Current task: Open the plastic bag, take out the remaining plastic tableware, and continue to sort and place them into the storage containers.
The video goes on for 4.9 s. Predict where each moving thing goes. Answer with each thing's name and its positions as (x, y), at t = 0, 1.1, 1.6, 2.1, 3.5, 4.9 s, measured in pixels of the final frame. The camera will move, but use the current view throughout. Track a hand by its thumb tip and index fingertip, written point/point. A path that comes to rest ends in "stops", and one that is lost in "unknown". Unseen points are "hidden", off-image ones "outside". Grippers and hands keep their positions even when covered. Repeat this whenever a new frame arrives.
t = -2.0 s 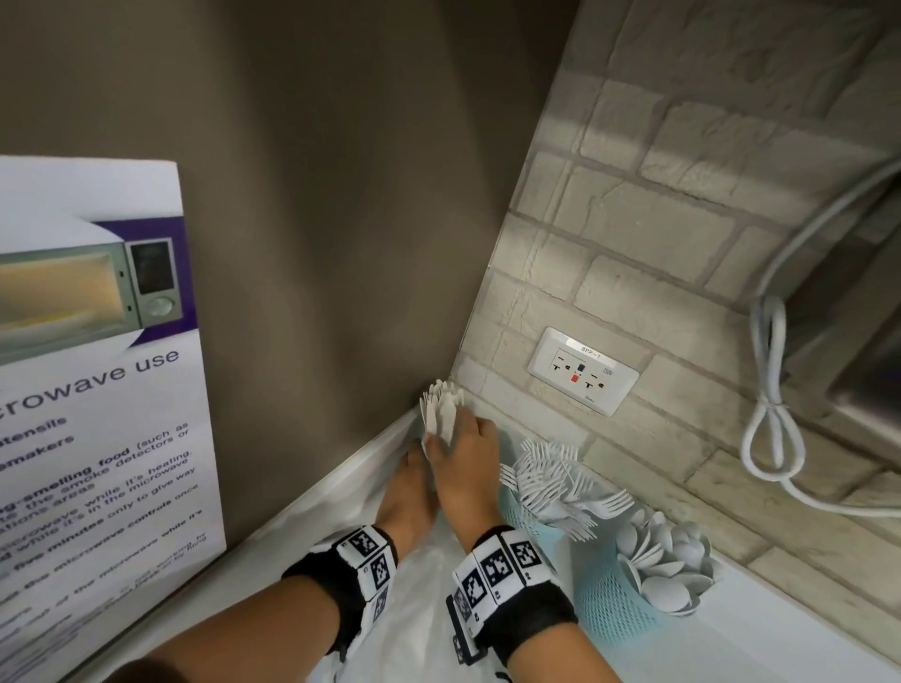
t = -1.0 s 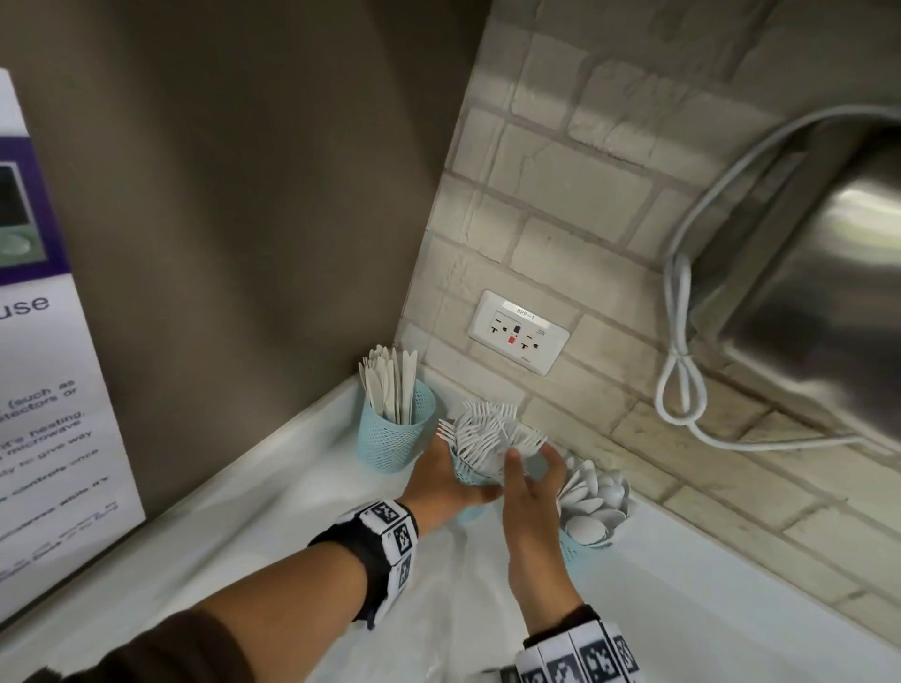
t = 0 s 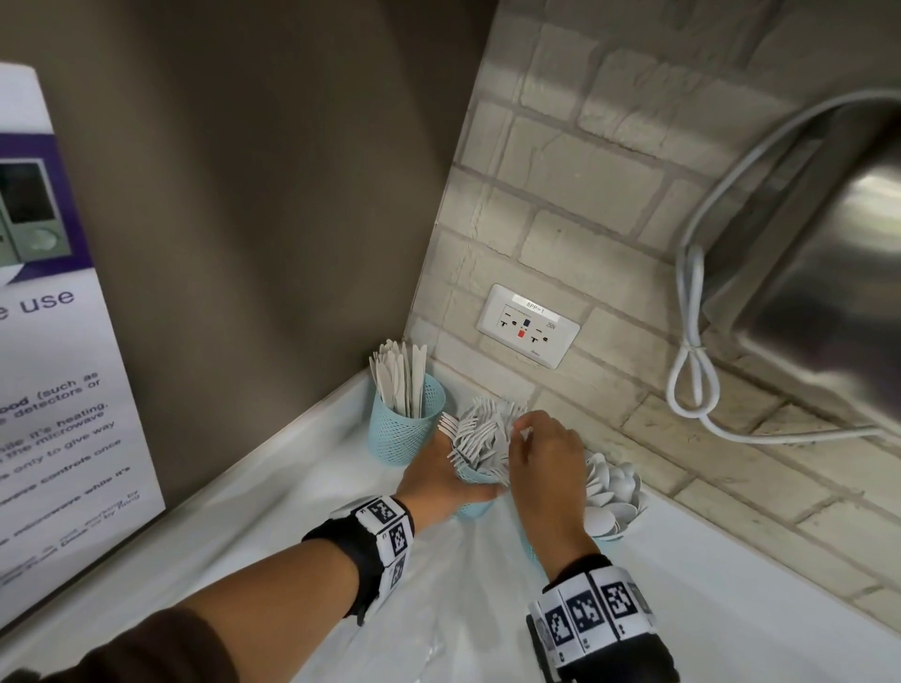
right hand: (518, 437)/(515, 435) (474, 431)/(506, 386) (475, 448)/(470, 434) (502, 437)/(487, 419) (531, 436)/(536, 418) (465, 423)/(490, 389)

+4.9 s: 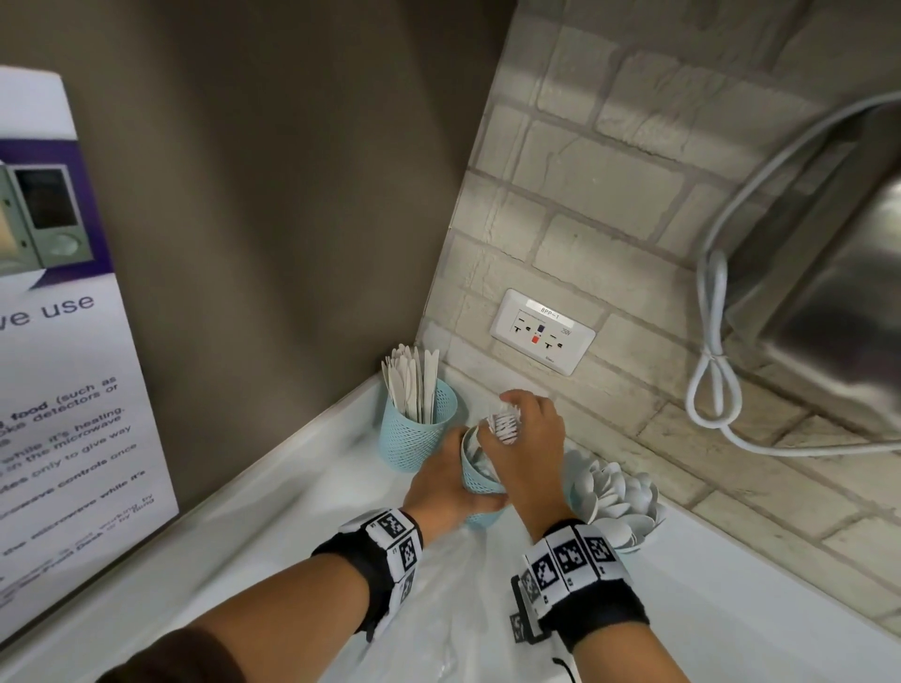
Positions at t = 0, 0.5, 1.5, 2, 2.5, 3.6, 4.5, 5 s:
bunch of white plastic spoons: (618, 503) (618, 503) (618, 503) (618, 503) (618, 503) (602, 494) (602, 493) (620, 506)
left hand: (512, 506)/(482, 437) (509, 505)/(482, 428) (508, 502)/(462, 426) (535, 516)/(513, 464) (608, 590)/(578, 546) (621, 559)/(587, 479) (626, 548)/(598, 479) (635, 562)/(585, 480)
right hand: (478, 430)/(502, 396) (471, 469)/(560, 404) (474, 489)/(554, 411) (645, 540)/(719, 503) (574, 550)/(676, 520) (614, 496)/(622, 467) (588, 504)/(616, 457) (648, 516)/(677, 474)

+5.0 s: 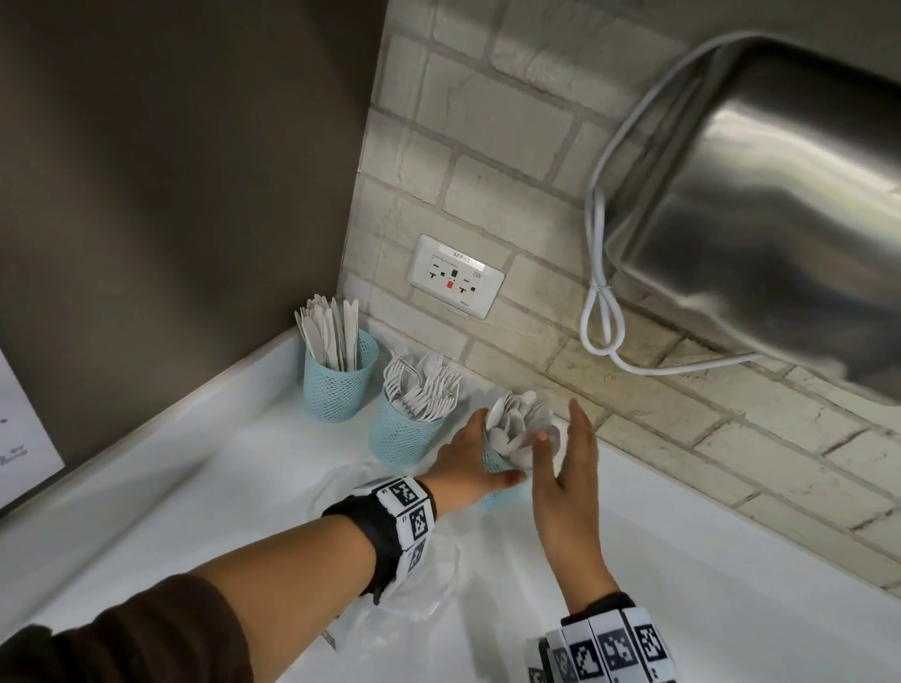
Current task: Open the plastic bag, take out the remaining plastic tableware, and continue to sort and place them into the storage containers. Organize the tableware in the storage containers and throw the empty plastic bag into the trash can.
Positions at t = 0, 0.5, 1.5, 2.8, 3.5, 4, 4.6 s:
clear plastic bag: (405, 589) (405, 589) outside outside outside outside outside
left hand: (537, 477)/(500, 414) (431, 477)/(443, 456) outside outside/(206, 623) outside outside/(191, 680) outside/(232, 681)
right hand: (543, 433)/(572, 396) (419, 540)/(457, 483) outside outside outside/(237, 634) outside outside/(200, 682)

